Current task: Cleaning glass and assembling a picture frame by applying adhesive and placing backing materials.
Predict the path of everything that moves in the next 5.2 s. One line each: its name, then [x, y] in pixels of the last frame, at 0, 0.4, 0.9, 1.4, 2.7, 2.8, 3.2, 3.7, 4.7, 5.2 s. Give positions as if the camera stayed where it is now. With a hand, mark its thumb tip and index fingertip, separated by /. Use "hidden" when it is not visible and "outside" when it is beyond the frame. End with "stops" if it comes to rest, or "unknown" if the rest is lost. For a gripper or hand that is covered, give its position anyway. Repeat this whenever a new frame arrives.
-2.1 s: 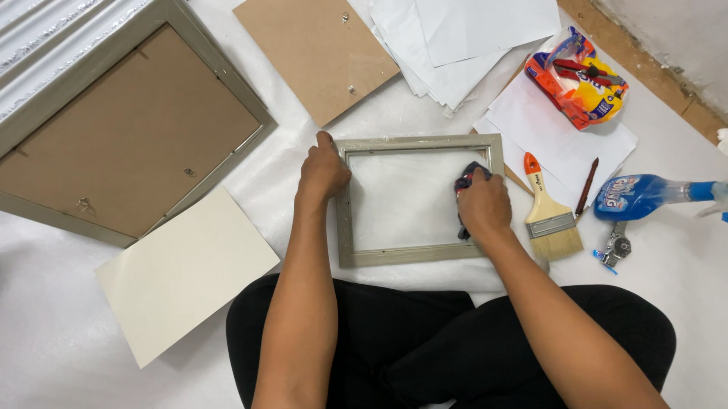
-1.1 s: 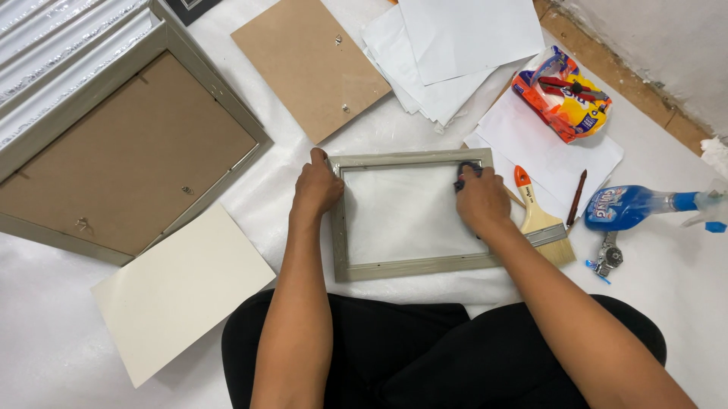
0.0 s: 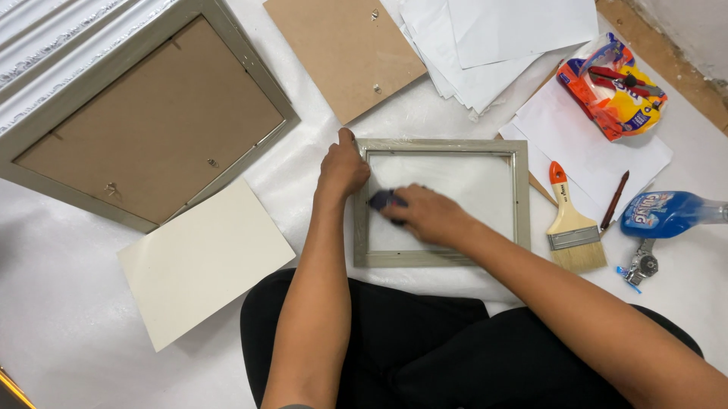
dark grey cleaning cloth: [388, 203] [407, 211] [447, 203] [471, 178] [460, 195] [424, 202] [448, 205] [402, 207] [499, 167] [410, 175]
right hand: [404, 222]/[388, 213] [416, 239]/[400, 220] [439, 223]/[439, 202] [468, 200]/[470, 169] [447, 215]/[463, 189] [414, 226]/[424, 195] [451, 228]/[446, 200] [394, 224]/[393, 200] [491, 181]/[506, 168] [402, 201]/[407, 170]

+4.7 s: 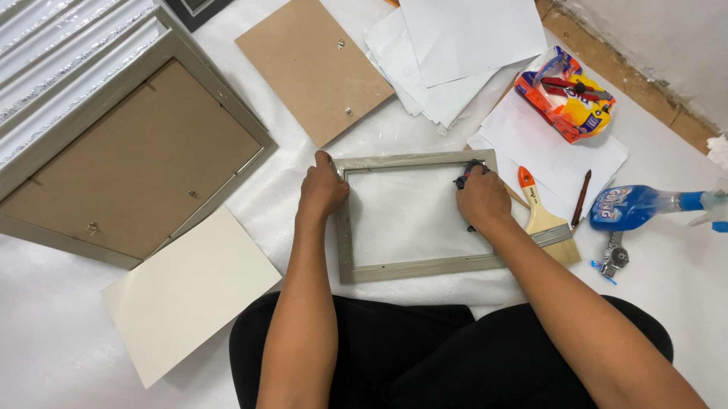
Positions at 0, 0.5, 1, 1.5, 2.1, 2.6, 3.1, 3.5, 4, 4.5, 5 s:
dark grey cleaning cloth: [471, 175] [389, 188] [447, 200] [454, 216] [419, 180] [433, 196] [525, 212] [546, 204] stops
left hand: [340, 185]/[329, 164] [338, 186]/[327, 166] [337, 184]/[326, 164] [336, 183]/[325, 162] [336, 182]/[325, 163] [336, 184]/[324, 163] [339, 183]/[325, 161] [340, 183]/[326, 161] [341, 183]/[319, 154] [336, 186]/[318, 158] [354, 173]/[330, 140]
right hand: [466, 188]/[478, 176] [385, 215]/[387, 185] [451, 224]/[447, 198] [463, 235]/[450, 209] [408, 201]/[418, 177] [437, 221]/[431, 193] [517, 205]/[514, 192] [469, 194]/[471, 168] [454, 210]/[452, 189] [458, 206]/[453, 188] [464, 198]/[459, 184]

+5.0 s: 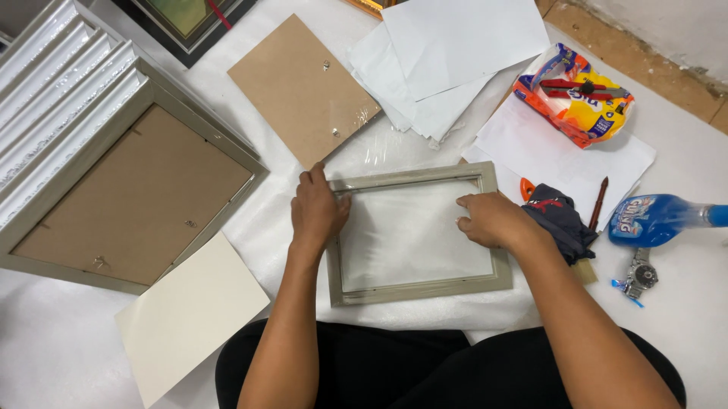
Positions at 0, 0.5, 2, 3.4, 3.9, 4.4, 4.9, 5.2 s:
white paper sheet: [465, 40] [465, 40] [464, 34] [449, 127] [432, 139] [426, 153] [417, 172] [416, 230]
left hand: [345, 200]/[321, 167] [436, 141]/[434, 118] [448, 99]/[422, 70] [348, 159]/[368, 155] [290, 214]/[302, 174] [326, 203]/[327, 197] [325, 206]/[320, 193] [333, 262]/[333, 261]
right hand: [465, 221]/[464, 204] [456, 204]/[461, 170] [452, 183]/[454, 160] [580, 121]/[516, 130] [529, 153]/[513, 146] [509, 161]/[506, 157] [500, 166]/[499, 153] [494, 226]/[509, 217]

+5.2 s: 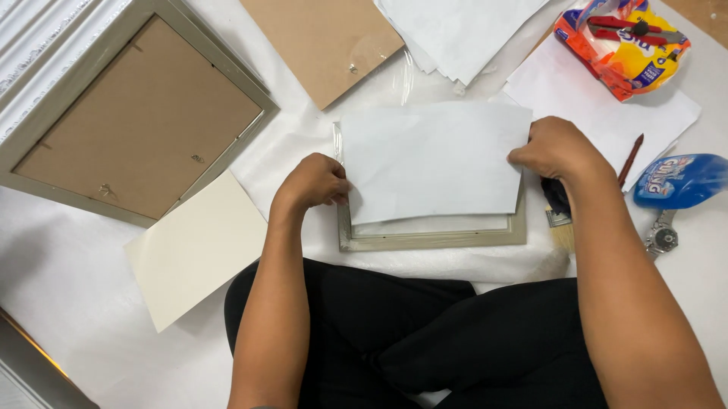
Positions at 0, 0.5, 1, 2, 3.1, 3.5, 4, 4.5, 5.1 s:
dark grey cleaning cloth: [555, 193] [555, 193] [555, 193] [555, 193] [634, 117] [637, 116] [614, 129] stops
paintbrush with orange-tipped handle: [559, 220] [559, 220] [559, 220] [559, 220] [559, 220] [594, 194] [467, 175] [409, 210] [526, 197]
white paper sheet: [435, 161] [427, 174] [436, 171] [441, 169] [402, 181] stops
left hand: [346, 189]/[346, 189] [347, 174]/[333, 193] [357, 169]/[331, 179] [366, 178]/[335, 166] [361, 175]/[335, 168] [364, 176]/[341, 169] [366, 194]/[338, 168] stops
right hand: [517, 162]/[535, 153] [511, 164]/[523, 162] [512, 157]/[535, 149] [536, 139]/[560, 124] [582, 166]/[619, 145] [590, 161]/[637, 132] [483, 170]/[481, 154] [423, 212]/[417, 203] [525, 178]/[561, 180]

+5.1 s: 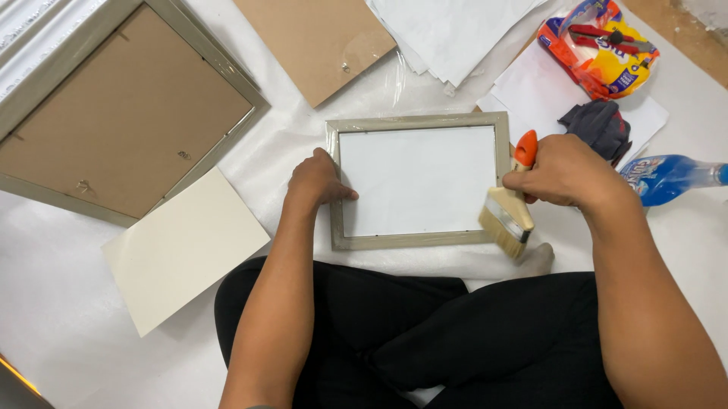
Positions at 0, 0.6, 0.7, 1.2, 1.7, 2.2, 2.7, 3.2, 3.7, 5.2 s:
paintbrush with orange-tipped handle: [511, 201] [514, 127] [499, 139] [349, 158] [348, 188] [424, 212] [383, 218] [498, 190] [394, 170] [488, 199]
left hand: [357, 199]/[327, 170] [357, 192]/[324, 170] [355, 185]/[324, 172] [342, 192]/[326, 168] [332, 177]/[333, 174] [340, 187]/[333, 174] [348, 189]/[331, 169] stops
right hand: [509, 183]/[540, 185] [521, 112]/[543, 132] [512, 137]/[522, 132] [375, 179]/[364, 166] [381, 182]/[379, 177] [458, 201]/[451, 192] [416, 207]/[411, 195] [522, 174]/[520, 165] [422, 154]/[419, 150] [503, 190]/[507, 178]

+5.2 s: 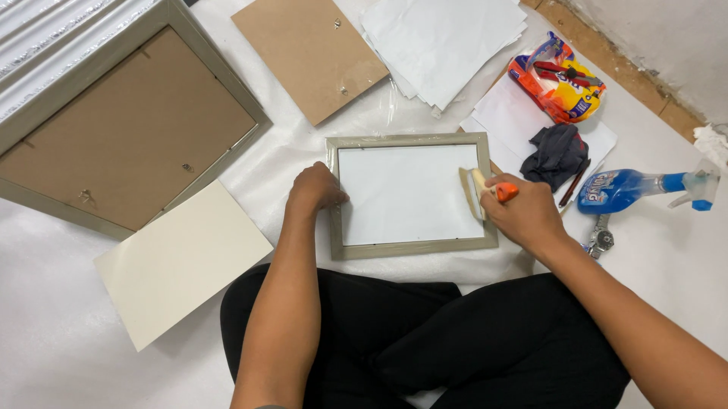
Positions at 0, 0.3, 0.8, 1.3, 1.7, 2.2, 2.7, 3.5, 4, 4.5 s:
paintbrush with orange-tipped handle: [481, 192] [465, 216] [373, 211] [453, 156] [433, 176] [494, 200] [400, 215] [478, 143] [357, 187] [497, 203]
right hand: [485, 197]/[487, 187] [474, 226]/[468, 218] [383, 212]/[380, 213] [465, 156]/[462, 147] [447, 175]/[443, 167] [505, 193]/[508, 197] [415, 217]/[410, 208] [480, 142]/[486, 150] [359, 200]/[359, 197] [502, 199]/[498, 197]

